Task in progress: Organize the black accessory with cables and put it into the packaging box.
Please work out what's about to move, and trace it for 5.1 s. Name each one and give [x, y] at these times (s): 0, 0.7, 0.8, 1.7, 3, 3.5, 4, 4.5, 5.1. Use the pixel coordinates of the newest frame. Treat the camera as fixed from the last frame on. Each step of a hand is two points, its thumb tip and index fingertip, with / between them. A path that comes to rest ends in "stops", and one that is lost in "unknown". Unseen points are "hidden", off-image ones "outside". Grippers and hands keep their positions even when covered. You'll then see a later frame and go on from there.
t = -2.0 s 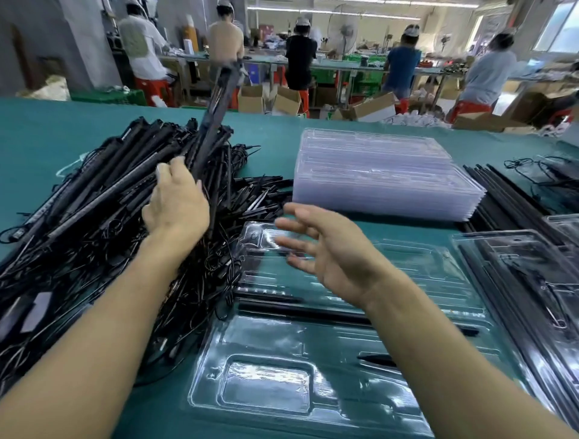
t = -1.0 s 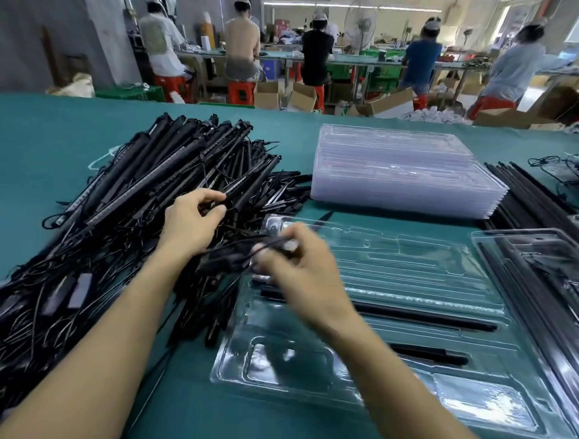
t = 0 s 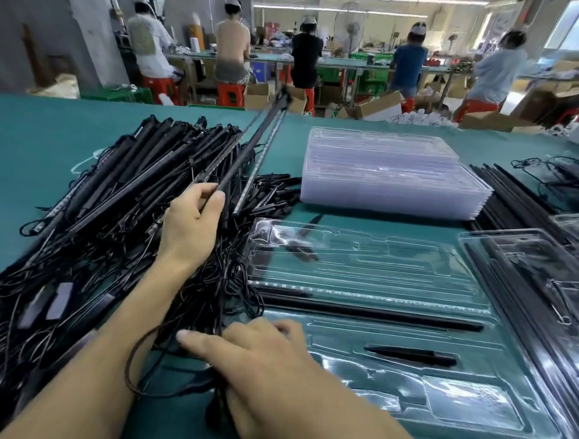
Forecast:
black folding LED light bar with cable: [237, 165] [402, 217] [409, 224] [376, 252] [318, 228] [325, 225] [360, 250] [368, 242] [366, 255]
tangled black USB cables with inline controllers: [204, 362] [275, 363] [273, 359] [269, 352] [269, 338] [269, 335] [262, 321] [270, 335] [275, 345]
left hand: [218, 191]/[221, 189] [316, 262]/[321, 253] [272, 218]/[286, 237] [266, 278]/[252, 266] [249, 246]/[251, 236] [242, 235]/[239, 230] [225, 210]/[210, 225] [232, 237]/[229, 205] [282, 254]/[281, 247]
right hand: [230, 361]/[171, 316] [363, 195]/[361, 201] [381, 194]/[378, 207] [337, 222]/[349, 228] [272, 230]/[282, 230] [287, 229]/[288, 233] [317, 231]/[322, 240] [327, 251]/[317, 239] [324, 252]/[326, 241]

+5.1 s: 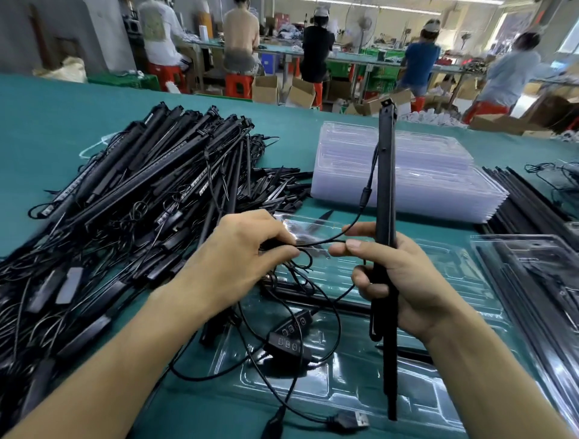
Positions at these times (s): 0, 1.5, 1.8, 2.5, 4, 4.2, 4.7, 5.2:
black folding LED light bar with cable: [385, 253] hidden [464, 328] [437, 285] stops
tangled black USB cables with inline controllers: [288, 339] [283, 356] [277, 353] [286, 353] [280, 340] [281, 340] [278, 342] [270, 350]
left hand: [298, 249]/[297, 241] [280, 238]/[241, 255] [311, 185]/[258, 229] [334, 253]/[285, 259] [282, 236]/[288, 222] [279, 269]/[282, 209] [269, 274]/[267, 196] [229, 267]/[252, 274]

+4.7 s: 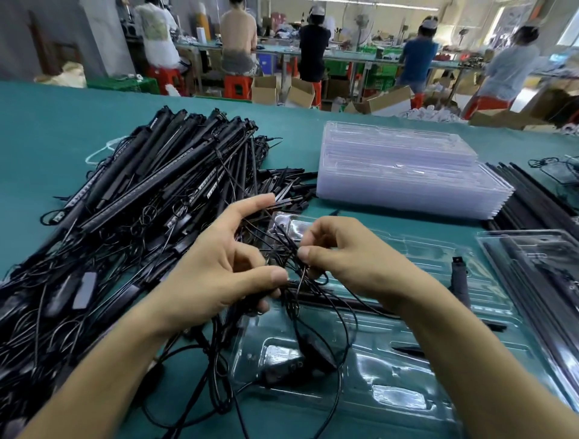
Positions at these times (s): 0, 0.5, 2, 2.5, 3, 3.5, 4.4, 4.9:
black folding LED light bar with cable: [460, 288] [460, 288] [460, 288] [460, 288] [402, 344] [399, 348] stops
tangled black USB cables with inline controllers: [294, 342] [284, 351] [279, 351] [267, 372] [288, 345] [295, 319] [293, 336] [286, 321]
left hand: [283, 276]/[279, 199] [241, 269]/[264, 275] [308, 177]/[315, 168] [304, 216]/[295, 232] [307, 277]/[315, 294] [335, 218]/[319, 234] [290, 217]/[314, 248] [303, 264]/[310, 266]
right hand: [295, 252]/[301, 254] [346, 210]/[333, 206] [266, 272]/[277, 280] [268, 270]/[267, 282] [413, 167]/[413, 174] [320, 212]/[297, 236] [348, 185]/[351, 184] [370, 191]/[371, 201]

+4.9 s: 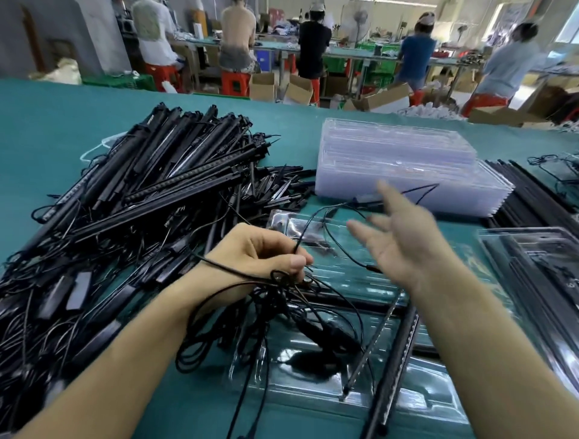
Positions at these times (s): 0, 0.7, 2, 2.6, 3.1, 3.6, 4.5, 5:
tangled black USB cables with inline controllers: [285, 321] [287, 314] [291, 297] [291, 296] [290, 343] [290, 341] [288, 346] [291, 348]
left hand: [302, 263]/[309, 265] [307, 258]/[281, 269] [276, 271]/[289, 258] [290, 238]/[308, 237] [295, 252]/[298, 229] [305, 276]/[304, 244] [267, 206]/[273, 230] [208, 213]/[218, 204]
right hand: [370, 188]/[370, 198] [300, 215]/[301, 229] [303, 228]/[299, 243] [312, 241]/[313, 242] [310, 233]/[318, 235] [311, 247]/[305, 246] [363, 188]/[363, 195] unknown

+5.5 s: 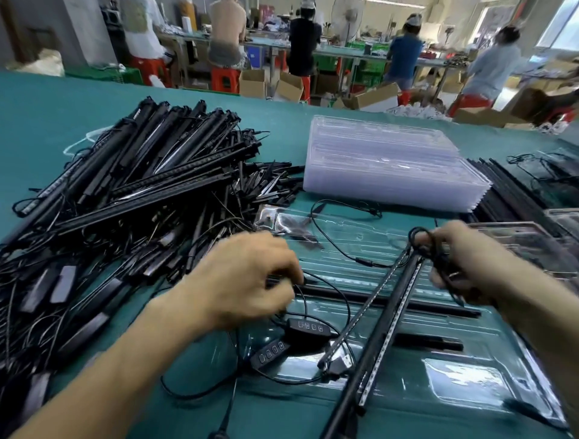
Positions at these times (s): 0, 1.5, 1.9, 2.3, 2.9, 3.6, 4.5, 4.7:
black folding LED light bar with cable: [385, 326] [405, 336] [406, 334] [404, 337] [409, 330] [464, 318] [434, 332] [439, 330]
tangled black USB cables with inline controllers: [280, 339] [258, 348] [270, 357] [235, 346] [180, 295] [195, 332] [126, 284] [82, 288]
left hand: [293, 277]/[302, 278] [271, 369]/[282, 274] [338, 383]/[319, 327] [302, 314]/[253, 295] [187, 219]/[184, 218] [239, 329]/[262, 245] [219, 249]/[221, 252] [183, 240]/[182, 233]
right hand: [424, 237]/[426, 251] [393, 287]/[403, 247] [394, 288]/[403, 246] [394, 288]/[404, 248] [394, 289]/[400, 248] [425, 255]/[445, 225] [407, 295]/[419, 246] [410, 297]/[421, 246]

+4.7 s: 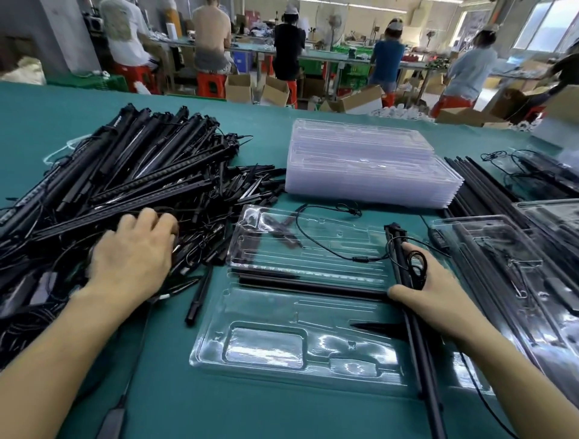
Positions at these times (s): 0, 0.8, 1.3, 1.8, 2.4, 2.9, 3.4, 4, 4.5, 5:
black folding LED light bar with cable: [413, 321] [401, 257] [386, 285] [387, 209] [376, 197] [368, 211] hidden hidden [336, 291] [337, 297]
tangled black USB cables with inline controllers: [59, 294] [123, 278] stops
left hand: [164, 244]/[162, 237] [262, 242]/[259, 202] [314, 271]/[300, 255] [289, 267]/[267, 269] [296, 266]/[280, 273] [295, 269]/[271, 276] unknown
right hand: [386, 290]/[396, 242] [365, 252]/[381, 250] [381, 222]/[383, 243] [452, 228]/[446, 181] [298, 265]/[297, 261] [326, 236]/[327, 241] unknown

